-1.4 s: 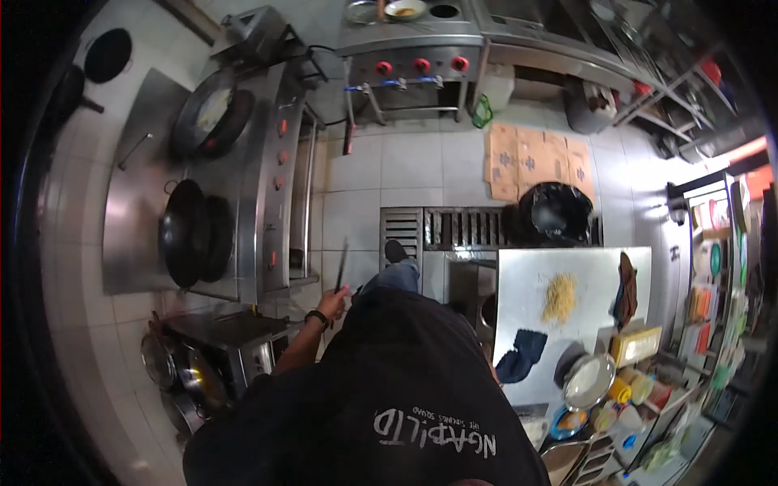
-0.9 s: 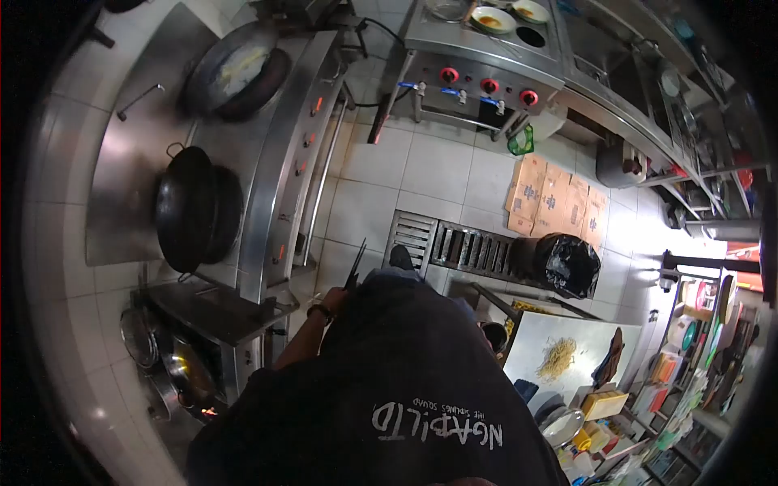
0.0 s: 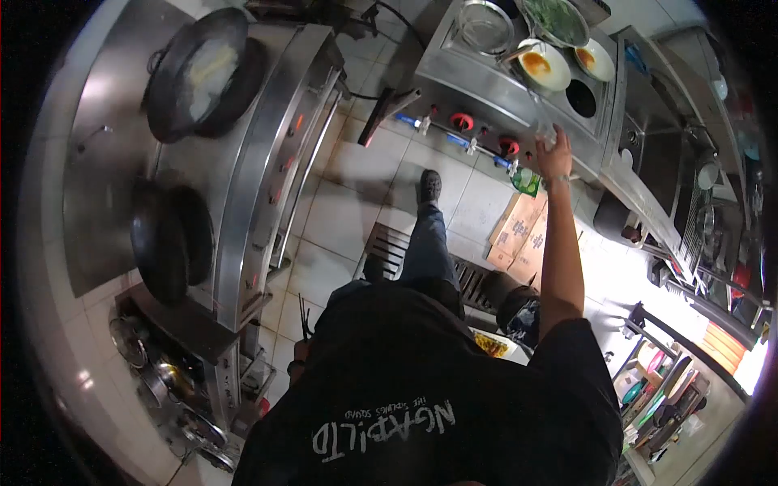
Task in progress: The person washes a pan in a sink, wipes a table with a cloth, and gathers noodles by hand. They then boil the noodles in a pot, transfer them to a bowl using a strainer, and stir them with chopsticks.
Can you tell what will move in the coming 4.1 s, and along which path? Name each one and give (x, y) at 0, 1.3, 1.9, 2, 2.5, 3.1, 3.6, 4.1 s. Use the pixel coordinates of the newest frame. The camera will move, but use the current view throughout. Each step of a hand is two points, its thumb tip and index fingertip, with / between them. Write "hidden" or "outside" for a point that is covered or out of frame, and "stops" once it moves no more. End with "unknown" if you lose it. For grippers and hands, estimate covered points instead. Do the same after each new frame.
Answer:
pair of black chopsticks: (304, 321) (324, 256) (299, 265) (302, 268) (298, 252) (299, 258) (296, 257) (306, 304)
long-handled metal mesh strainer: (543, 122) outside (667, 109) (665, 112) (712, 172) (733, 178) (674, 69) outside
left hand: (313, 336)/(312, 337) (334, 269)/(342, 281) (304, 276)/(310, 287) (305, 279)/(311, 289) (300, 265)/(304, 277) (299, 268)/(305, 282) (299, 268)/(306, 280) (311, 312)/(313, 323)
right hand: (542, 133)/(556, 120) (587, 124)/(590, 105) (569, 271)/(584, 253) (566, 282)/(582, 262) (580, 313)/(596, 299) (581, 320)/(600, 304) (555, 270)/(574, 252) (411, 139)/(437, 125)

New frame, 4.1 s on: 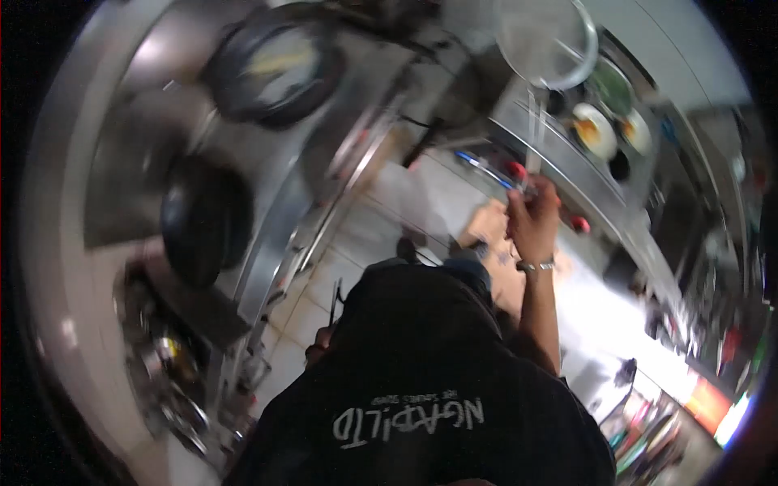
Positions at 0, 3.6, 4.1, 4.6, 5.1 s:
pair of black chopsticks: (333, 310) hidden hidden (462, 293) (460, 295)
long-handled metal mesh strainer: (547, 39) (268, 49) (281, 52) (240, 64) (266, 37)
portion of yellow noodles: (281, 61) (276, 55) (290, 55) (247, 64) (272, 39)
left hand: (338, 319)/(336, 329) (457, 291)/(462, 293) (462, 288)/(466, 289) (457, 291)/(461, 294) (473, 294)/(460, 297)
right hand: (509, 189)/(527, 182) (331, 30)/(322, 39) (327, 35)/(327, 44) (291, 47)/(288, 54) (322, 15)/(316, 21)

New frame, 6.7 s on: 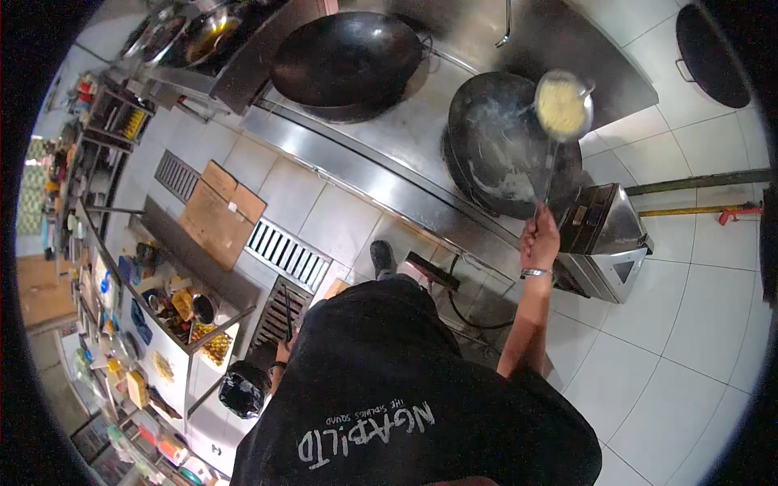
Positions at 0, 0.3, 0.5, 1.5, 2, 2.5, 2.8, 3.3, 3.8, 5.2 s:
pair of black chopsticks: (288, 316) (290, 317) (291, 320) (302, 350) (313, 365) (295, 380) (290, 411) hidden hidden hidden
long-handled metal mesh strainer: (563, 106) (538, 135) (525, 139) (405, 129) (412, 137) stops
portion of yellow noodles: (562, 107) (537, 135) (523, 139) (404, 131) (413, 137) stops
portion of yellow noodles: (163, 366) (163, 366) (163, 366) (163, 366) (163, 366) (163, 366) (163, 366) (163, 366) (170, 369) (352, 280)
left hand: (296, 335)/(290, 329) (302, 341)/(297, 333) (299, 335)/(298, 339) (321, 357)/(325, 365) (323, 368)/(334, 374) (302, 379)/(317, 384) (297, 409)/(309, 407) (335, 427)/(341, 422) (392, 420)/(388, 422) (329, 409)/(334, 414)
right hand: (551, 209)/(542, 198) (528, 231)/(517, 217) (515, 230)/(507, 218) (411, 220)/(411, 215) (401, 214)/(406, 206) (362, 235)/(373, 210) (275, 312)/(261, 287) (194, 375)/(172, 365) (165, 376)/(154, 368) (343, 265)/(336, 273)

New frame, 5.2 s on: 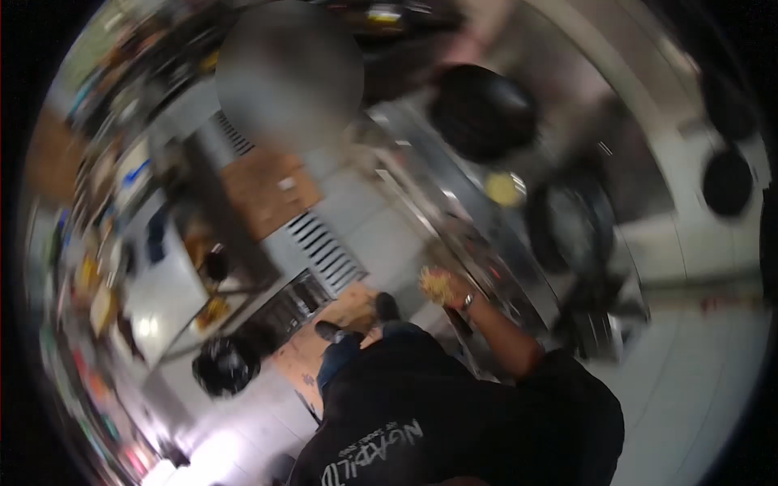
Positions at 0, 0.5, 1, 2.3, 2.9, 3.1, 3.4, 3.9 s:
pair of black chopsticks: hidden hidden (310, 417) (321, 450) (253, 378) (291, 337) (359, 289) (292, 323)
portion of yellow noodles: (435, 284) (572, 225) hidden hidden hidden (577, 226) stops
left hand: (327, 414)/(329, 421) (312, 340)/(317, 351) (328, 415)/(334, 416) (325, 445)/(336, 441) (255, 386)/(269, 384) (285, 334)/(299, 348) (312, 303)/(311, 301) (171, 234)/(163, 226)
right hand: (437, 267)/(427, 272) (615, 222)/(605, 222) (372, 309)/(370, 297) (176, 378)/(169, 372) (350, 342)/(366, 339) (311, 332)/(310, 325) (355, 285)/(346, 291) (324, 395)/(324, 401)

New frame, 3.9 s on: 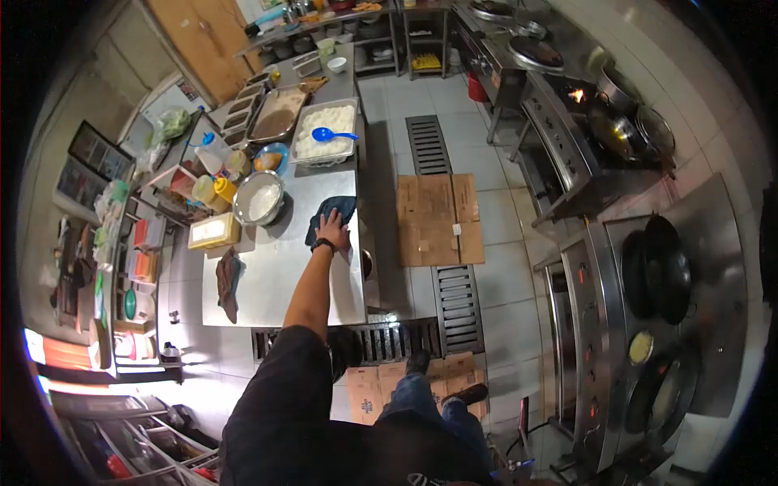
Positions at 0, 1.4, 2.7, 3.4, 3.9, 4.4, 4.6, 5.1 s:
pair of black chopsticks: (524, 428) hidden outside outside outside outside outside outside
long-handled metal mesh strainer: (641, 347) (641, 347) (641, 348) (604, 420) outside outside outside outside
portion of yellow noodles: (639, 347) (639, 347) (648, 360) (612, 448) hidden outside stops
left hand: (347, 225)/(339, 210) (465, 384)/(456, 387) (616, 365)/(613, 371) (569, 417)/(562, 417) outside outside outside outside

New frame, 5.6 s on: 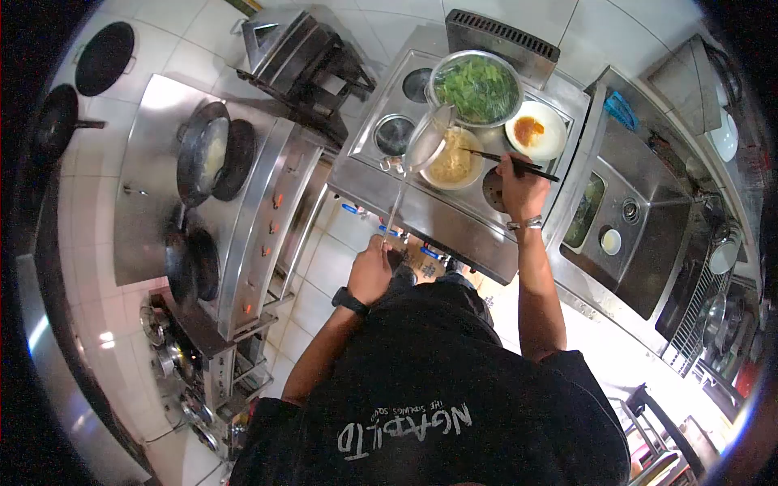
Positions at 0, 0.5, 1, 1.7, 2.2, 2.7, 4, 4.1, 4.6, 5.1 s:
long-handled metal mesh strainer: (428, 139) (432, 145) (435, 142) (438, 144) (436, 143) (437, 147) (441, 153) (443, 153) (442, 154) (444, 163)
left hand: (386, 245)/(385, 242) (390, 255)/(391, 255) (393, 251)/(393, 255) (392, 256)/(397, 256) (393, 257)/(397, 257) (394, 256)/(397, 258) (397, 259)/(397, 261) (397, 259)/(398, 261) (395, 265)/(397, 265) (392, 261)/(393, 259)

